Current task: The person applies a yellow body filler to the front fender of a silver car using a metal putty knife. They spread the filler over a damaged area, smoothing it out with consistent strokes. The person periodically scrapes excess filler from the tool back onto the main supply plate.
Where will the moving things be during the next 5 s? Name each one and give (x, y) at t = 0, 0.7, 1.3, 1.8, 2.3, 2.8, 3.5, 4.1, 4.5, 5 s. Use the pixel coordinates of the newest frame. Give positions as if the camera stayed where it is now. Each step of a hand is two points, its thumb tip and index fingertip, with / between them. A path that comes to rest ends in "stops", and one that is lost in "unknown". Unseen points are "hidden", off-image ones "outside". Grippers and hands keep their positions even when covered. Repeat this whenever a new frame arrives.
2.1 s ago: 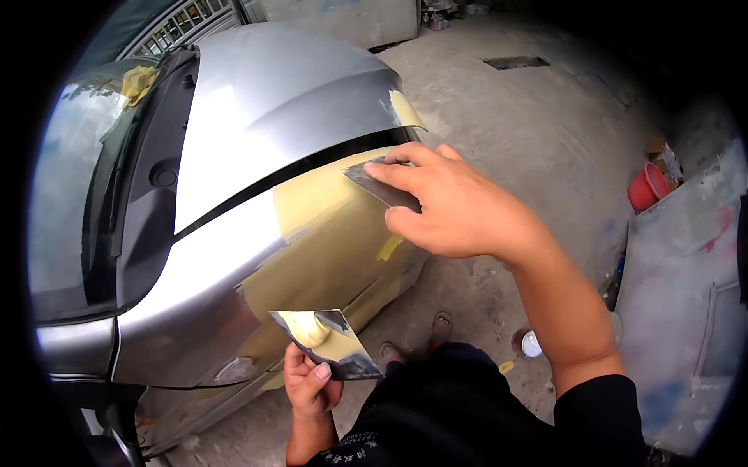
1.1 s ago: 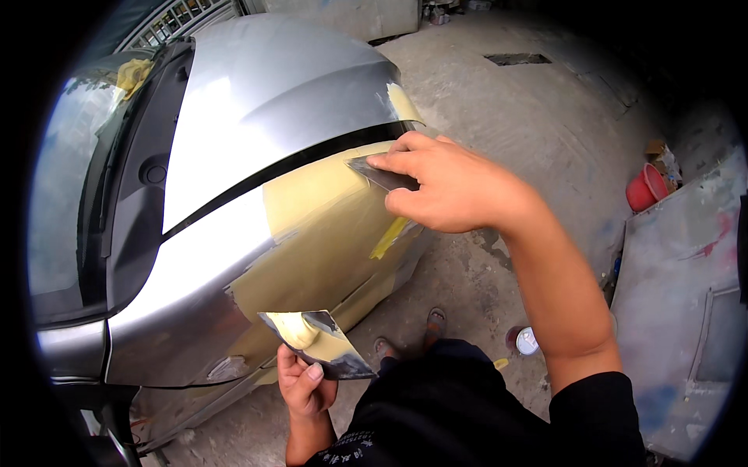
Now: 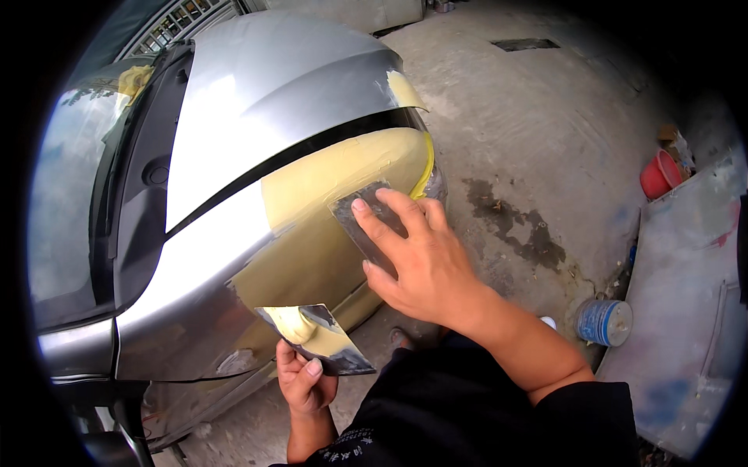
metal putty scraper: (372, 225) (336, 243) (320, 247) (378, 319) (392, 144) (326, 220) (392, 178) (417, 192) (327, 249) (356, 230)
metal plate with yellow filler: (314, 339) (306, 340) (296, 348) (267, 326) (274, 344) (266, 348) (265, 355) (262, 354) (259, 352) (255, 353)
left hand: (316, 374)/(292, 321) (311, 372)/(281, 324) (301, 380)/(269, 332) (282, 367)/(236, 322) (286, 377)/(246, 335) (276, 379)/(240, 336) (273, 387)/(236, 343) (271, 386)/(235, 344) (267, 382)/(231, 340) (265, 384)/(228, 342)
right hand: (374, 267)/(363, 211) (347, 289)/(330, 234) (336, 296)/(319, 237) (395, 354)/(359, 317) (396, 164)/(405, 133) (331, 253)/(334, 194) (395, 203)/(398, 163) (406, 220)/(416, 170) (328, 292)/(331, 232) (349, 264)/(362, 207)

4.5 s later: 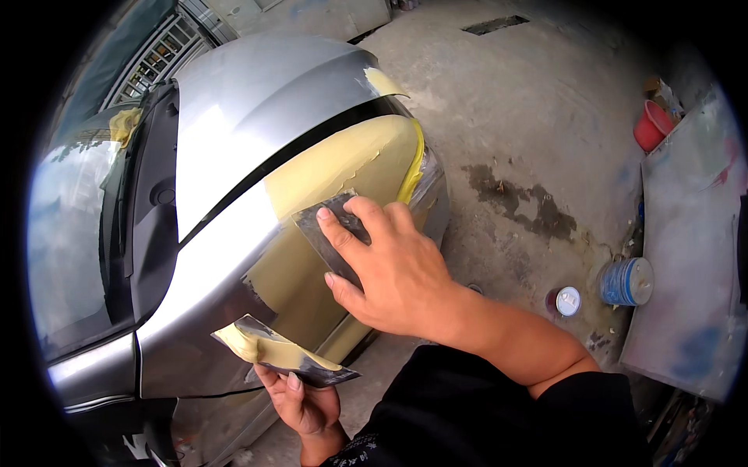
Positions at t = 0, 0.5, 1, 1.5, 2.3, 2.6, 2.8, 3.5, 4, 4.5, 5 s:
metal putty scraper: (334, 235) (360, 214) (390, 190) (413, 297) (459, 207) (442, 214) (441, 196) (376, 227) (385, 217) (375, 198) (396, 179)
metal plate with yellow filler: (283, 353) (279, 353) (283, 353) (313, 306) (346, 264) (356, 258) (320, 298) (299, 332) (305, 330) (308, 328) (311, 323)
left hand: (294, 382)/(254, 345) (292, 384)/(251, 346) (297, 381)/(256, 343) (326, 347)/(283, 303) (380, 307)/(316, 281) (398, 310)/(333, 282) (363, 342)/(295, 316) (319, 373)/(270, 335) (326, 370)/(275, 331) (328, 368)/(278, 328) (330, 364)/(280, 324)
right hand: (342, 276)/(335, 217) (358, 248)/(361, 191) (384, 218)/(391, 170) (433, 342)/(404, 306) (479, 255)/(460, 219) (468, 258)/(448, 217) (452, 228)/(435, 185) (381, 262)/(364, 222) (389, 251)/(376, 209) (381, 237)/(368, 193) (404, 213)/(391, 172)

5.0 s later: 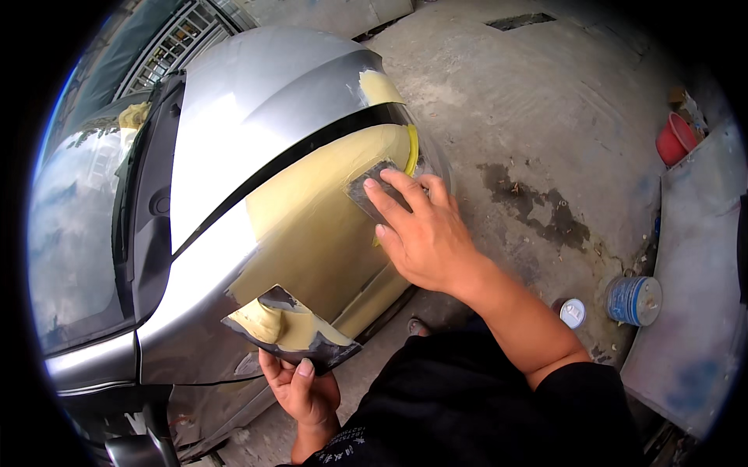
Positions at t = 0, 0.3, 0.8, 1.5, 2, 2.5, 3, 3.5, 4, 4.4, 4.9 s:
metal putty scraper: (381, 195) (398, 178) (395, 170) (418, 185) (418, 245) (388, 144) (362, 147) (384, 188) (386, 137) (398, 166) (399, 139)
metal plate with yellow filler: (291, 329) (294, 324) (306, 310) (326, 286) (343, 239) (395, 283) (395, 288) (358, 293) (364, 296) stops
right hand: (388, 229)/(377, 187) (404, 216)/(395, 176) (410, 198)/(395, 166) (437, 225)/(410, 183) (446, 279)/(413, 247) (403, 157)/(388, 139) (379, 157)/(368, 143) (407, 210)/(386, 178) (403, 149)/(390, 135) (417, 192)/(397, 161) (415, 157)/(398, 136)

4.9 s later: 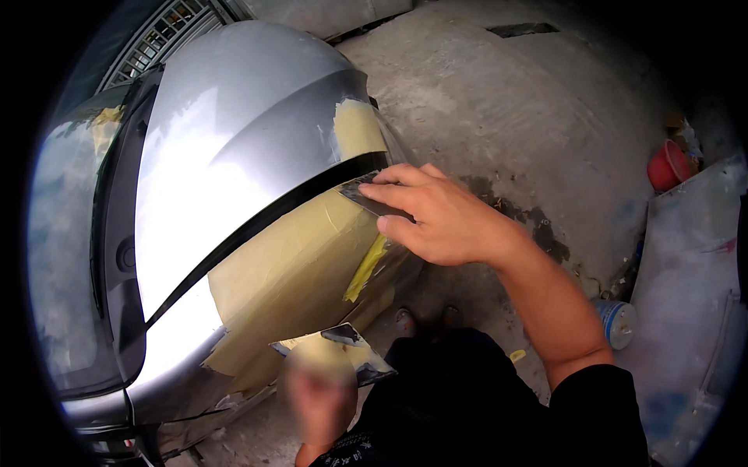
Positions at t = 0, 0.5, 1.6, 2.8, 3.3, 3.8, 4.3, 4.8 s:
metal putty scraper: (376, 197) (372, 201) (363, 251) (379, 182) (349, 232) (350, 399) (398, 178) (358, 186)
metal plate with yellow filler: (335, 354) (342, 351) (313, 359) (299, 364) (290, 362) (266, 346) (281, 384) (274, 388)
left hand: (340, 379)/(318, 350) (343, 387)/(310, 345) (318, 382)/(290, 356) (320, 404)/(268, 361) (306, 401)/(259, 356) (297, 395)/(253, 344) (306, 419)/(251, 381) (288, 420)/(247, 380)
right hand: (392, 223)/(376, 190) (387, 229)/(371, 195) (373, 298)/(359, 252) (392, 201)/(389, 176) (353, 262)/(355, 216) (379, 432)/(330, 406) (403, 196)/(402, 171) (363, 208)/(374, 180)

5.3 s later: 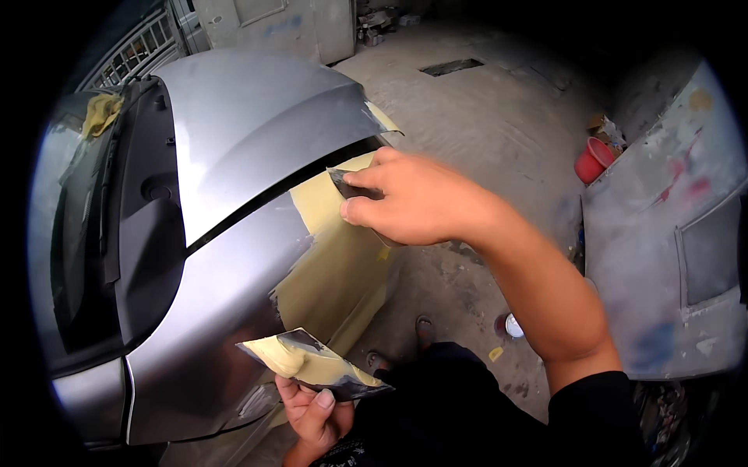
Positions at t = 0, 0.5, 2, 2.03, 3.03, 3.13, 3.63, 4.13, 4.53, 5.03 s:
metal putty scraper: (354, 187) (371, 271) (352, 227) (348, 234) (349, 255) (369, 271) (426, 173) (350, 221) (425, 193) (401, 168)
metal plate with yellow filler: (311, 364) (295, 354) (293, 365) (292, 365) (296, 356) (300, 348) (292, 345) (288, 364) stops
left hand: (328, 403)/(283, 351) (320, 390)/(264, 345) (315, 402)/(262, 358) (314, 402)/(262, 357) (322, 397)/(265, 351) (325, 388)/(265, 343) (328, 387)/(255, 349) (318, 399)/(254, 361) (316, 398)/(254, 353) (318, 399)/(256, 354)
right hand: (360, 203)/(359, 188) (383, 320)/(358, 262) (357, 247)/(357, 208) (353, 256)/(352, 214) (374, 286)/(350, 234) (401, 309)/(362, 249) (432, 191)/(416, 159) (363, 240)/(353, 203) (431, 215)/(419, 184) (416, 176)/(400, 176)

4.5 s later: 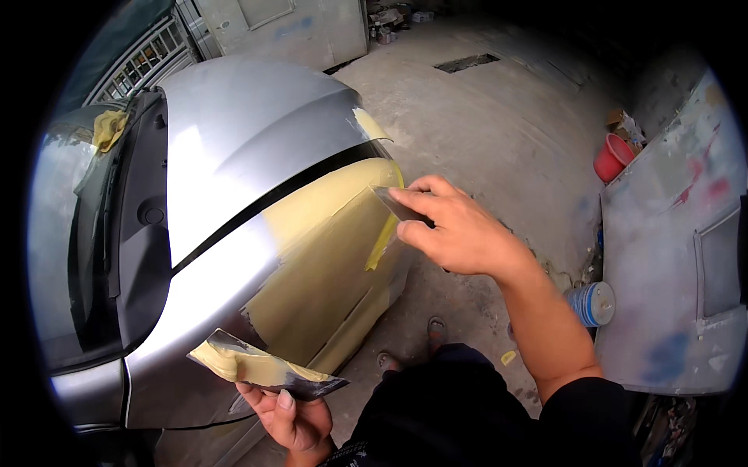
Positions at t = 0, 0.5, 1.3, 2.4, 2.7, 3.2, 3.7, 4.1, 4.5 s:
metal putty scraper: (402, 207) (383, 179) (372, 336) (361, 342) (413, 214) (362, 247) (407, 254) (383, 197) (420, 287)
metal plate with yellow filler: (264, 368) (266, 369) (266, 351) (265, 342) (280, 345) (281, 350) (290, 332) (303, 336) (338, 301)
left hand: (288, 403)/(236, 359) (290, 404)/(239, 359) (285, 385)/(235, 336) (296, 388)/(248, 337) (301, 383)/(246, 335) (302, 385)/(248, 339) (315, 371)/(258, 323) (325, 373)/(268, 328) (348, 345)/(308, 295)
right hand: (405, 231)/(399, 196) (395, 189)/(385, 186) (395, 371)/(360, 334) (393, 382)/(354, 338) (410, 241)/(404, 205) (363, 283)/(363, 236) (418, 280)/(407, 240) (393, 218)/(388, 190) (446, 325)/(415, 289)

